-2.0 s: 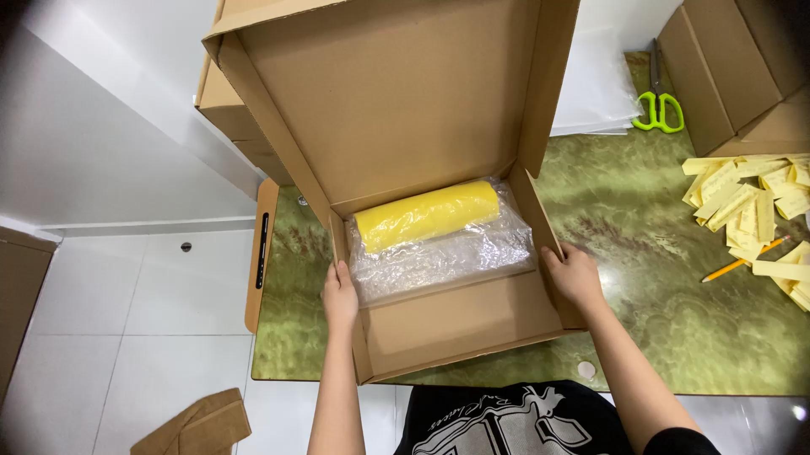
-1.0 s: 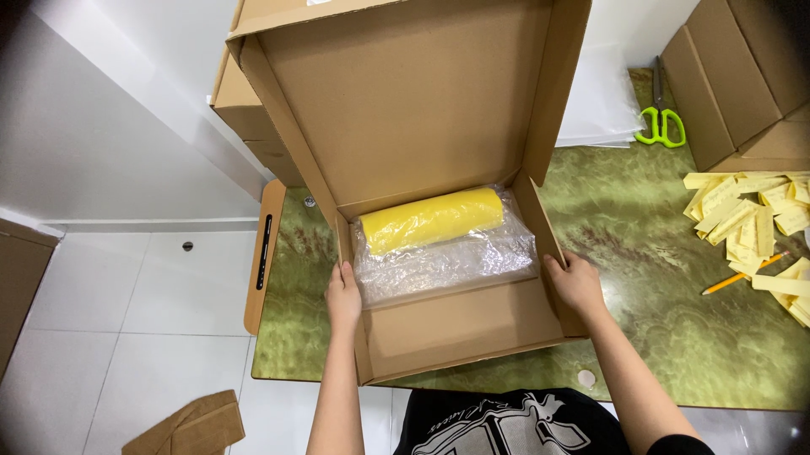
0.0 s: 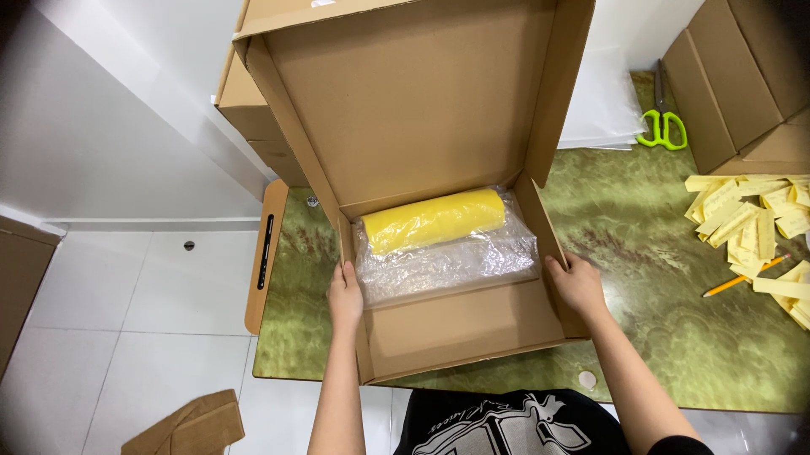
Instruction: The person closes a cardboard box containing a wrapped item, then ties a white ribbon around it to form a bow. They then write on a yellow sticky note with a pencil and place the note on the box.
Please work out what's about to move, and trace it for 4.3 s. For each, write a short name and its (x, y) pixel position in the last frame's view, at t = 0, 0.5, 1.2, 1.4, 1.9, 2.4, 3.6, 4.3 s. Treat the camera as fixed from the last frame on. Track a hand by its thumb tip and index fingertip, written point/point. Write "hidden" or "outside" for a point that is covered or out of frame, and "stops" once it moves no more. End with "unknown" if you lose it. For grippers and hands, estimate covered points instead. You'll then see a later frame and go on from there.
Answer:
brown cardboard box with hinged lid: (430, 221) (432, 221) (436, 219) (437, 219) (445, 206) (445, 207) (465, 288) (471, 310)
left hand: (346, 265)/(344, 264) (346, 266)/(343, 264) (346, 262)/(343, 261) (346, 263)/(341, 261) (267, 76)/(217, 34) (353, 38)/(327, 2) (333, 219)/(342, 186) (383, 330)/(384, 310)
right hand: (548, 257)/(554, 257) (548, 259)/(554, 258) (548, 257)/(554, 257) (550, 259)/(555, 259) (556, 262)/(557, 263) (552, 257)/(554, 253) (626, 275)/(602, 260) (648, 284)/(625, 271)

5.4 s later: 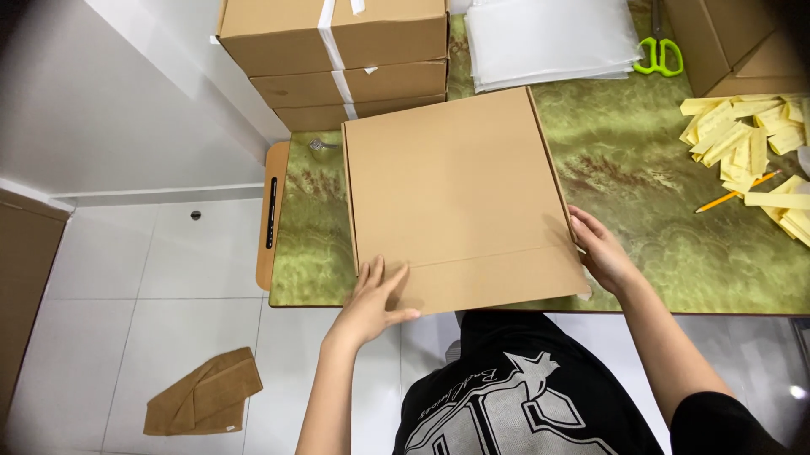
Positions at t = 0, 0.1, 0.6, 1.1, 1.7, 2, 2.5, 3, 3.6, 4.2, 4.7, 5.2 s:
brown cardboard box with hinged lid: (458, 196) (459, 197) (454, 204) (472, 174) (475, 133) (473, 115) (476, 105) (471, 97) (477, 177) (496, 187) (495, 180) (486, 192)
left hand: (421, 314)/(406, 267) (412, 292)/(395, 253) (374, 252)/(352, 240) (327, 205)/(337, 194) (283, 150)/(293, 115) (285, 137)/(285, 102) (285, 136)/(312, 113) (334, 157)/(294, 131) (320, 184)/(341, 169) (423, 213)/(400, 194) (425, 221)/(404, 194) (542, 238)/(546, 228)
right hand: (573, 222)/(569, 210) (570, 223)/(566, 209) (557, 232)/(563, 220) (637, 169)/(622, 169) (664, 87)/(636, 76) (662, 82)/(635, 53) (676, 54)/(641, 45) (611, 91)/(621, 69) (666, 144)/(617, 161) (609, 204)/(610, 206) (618, 246)/(618, 243) (635, 262)/(629, 253)

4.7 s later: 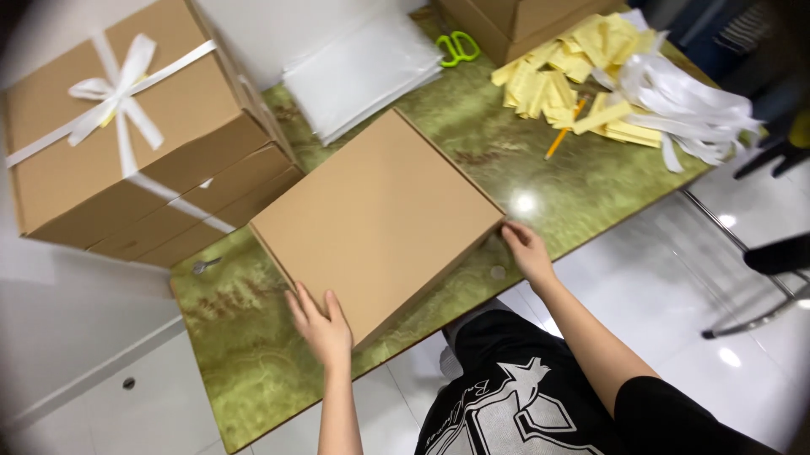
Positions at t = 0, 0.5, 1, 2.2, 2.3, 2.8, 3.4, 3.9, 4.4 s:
long white ribbon: hidden hidden hidden hidden hidden (637, 148) (671, 143) (637, 163) (645, 144)
left hand: (331, 296)/(298, 283) (436, 258)/(434, 247) (607, 185)/(597, 190) (625, 133)/(612, 137) (622, 135)/(610, 132) (639, 129)/(607, 139) (663, 123)/(638, 140) (630, 150)/(595, 155) (637, 154)/(637, 150)
right hand: (502, 226)/(503, 221) (521, 233)/(514, 225) (664, 164)/(656, 155) (680, 135)/(667, 130) (676, 138)/(665, 133) (709, 139)/(690, 143) (721, 145)/(709, 137) (712, 145)/(702, 138) (728, 141)/(715, 139)

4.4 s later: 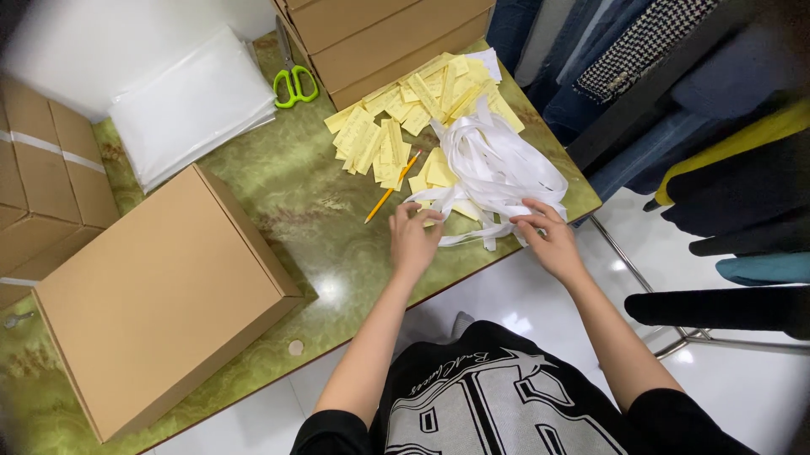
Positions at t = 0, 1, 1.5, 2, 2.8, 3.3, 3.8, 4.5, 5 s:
long white ribbon: (445, 217) (431, 217) (410, 229) (396, 233) (387, 236) (353, 268) (292, 272) outside outside
left hand: (440, 226)/(441, 221) (420, 226)/(410, 218) (383, 217)/(383, 210) (356, 231)/(349, 217) (305, 252)/(296, 241) (243, 295)/(242, 276) (153, 313)/(126, 290) outside outside
right hand: (522, 223)/(513, 218) (461, 233)/(454, 216) (458, 231)/(450, 224) (446, 222)/(431, 198) (473, 183)/(471, 179) (465, 187)/(465, 184) (449, 213)/(444, 200) (381, 245)/(374, 222) (238, 326)/(236, 311)

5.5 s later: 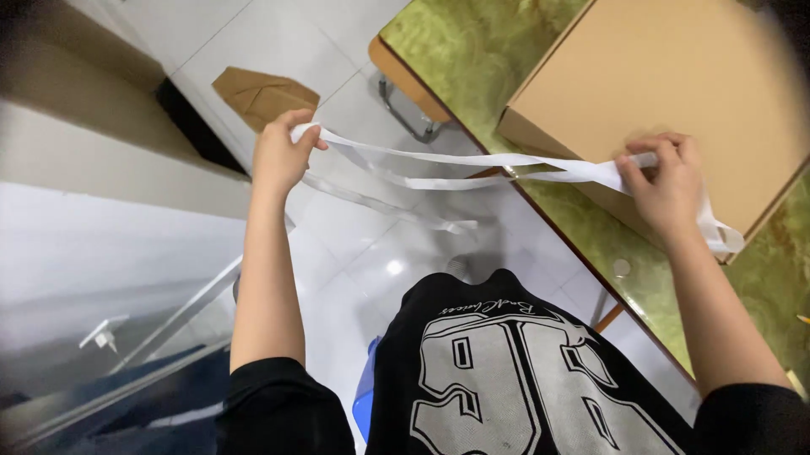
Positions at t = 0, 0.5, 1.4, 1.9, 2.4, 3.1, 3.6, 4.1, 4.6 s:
long white ribbon: (475, 167) (446, 175) (614, 190) (618, 201) (666, 213) (582, 185) (532, 183) (545, 156) (610, 137)
left hand: (316, 127)/(312, 115) (242, 170)/(246, 156) (599, 205)/(583, 193) (596, 221)/(578, 199) (657, 190)/(629, 223) (531, 228)/(525, 211) (442, 141)/(447, 148) (463, 91)/(466, 97) (557, 50)/(546, 78)
right hand: (624, 159)/(633, 147) (582, 204)/(596, 144) (665, 203)/(680, 156) (679, 176)/(686, 171) (708, 197)/(728, 169) (645, 177)/(658, 135) (593, 197)/(588, 207) (616, 207)/(613, 226) (668, 205)/(683, 202)

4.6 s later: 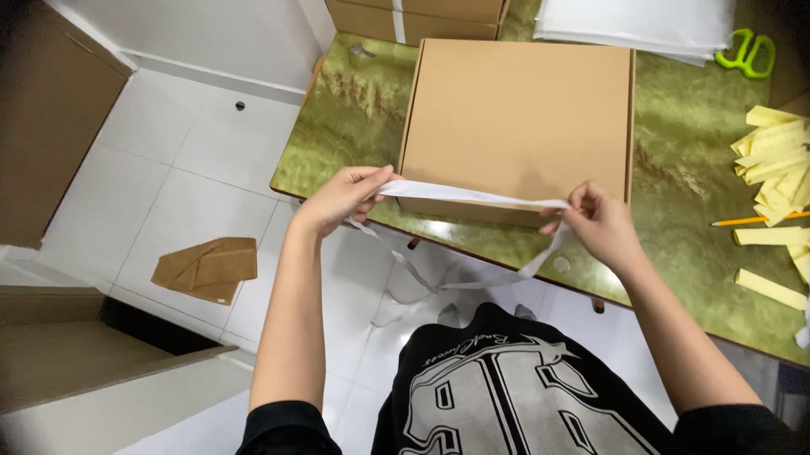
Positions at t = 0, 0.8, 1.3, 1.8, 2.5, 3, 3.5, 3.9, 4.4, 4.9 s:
brown cardboard box with hinged lid: (519, 126) (519, 126) (519, 126) (519, 126) (519, 126) (519, 126) (518, 125) (528, 121) (575, 80) (577, 45)
long white ribbon: (475, 197) (492, 219) (654, 284) (652, 231) (525, 132) (511, 138) (513, 137) (525, 114) (667, 174) (665, 151)
left hand: (394, 166)/(401, 183) (395, 186)/(391, 198) (533, 226)/(525, 233) (494, 197)/(478, 201) (393, 116)/(391, 122) (403, 120)/(406, 124) (404, 117)/(405, 122) (403, 105)/(408, 115) (397, 93)/(401, 94) (400, 84)/(399, 80)
right hand: (551, 217)/(559, 211) (585, 235)/(580, 255) (798, 352)/(802, 370) outside (667, 145)/(670, 164) (617, 157)/(614, 170) (621, 160)/(618, 169) (647, 147)/(641, 153) (687, 126)/(697, 121) (698, 94)/(701, 110)

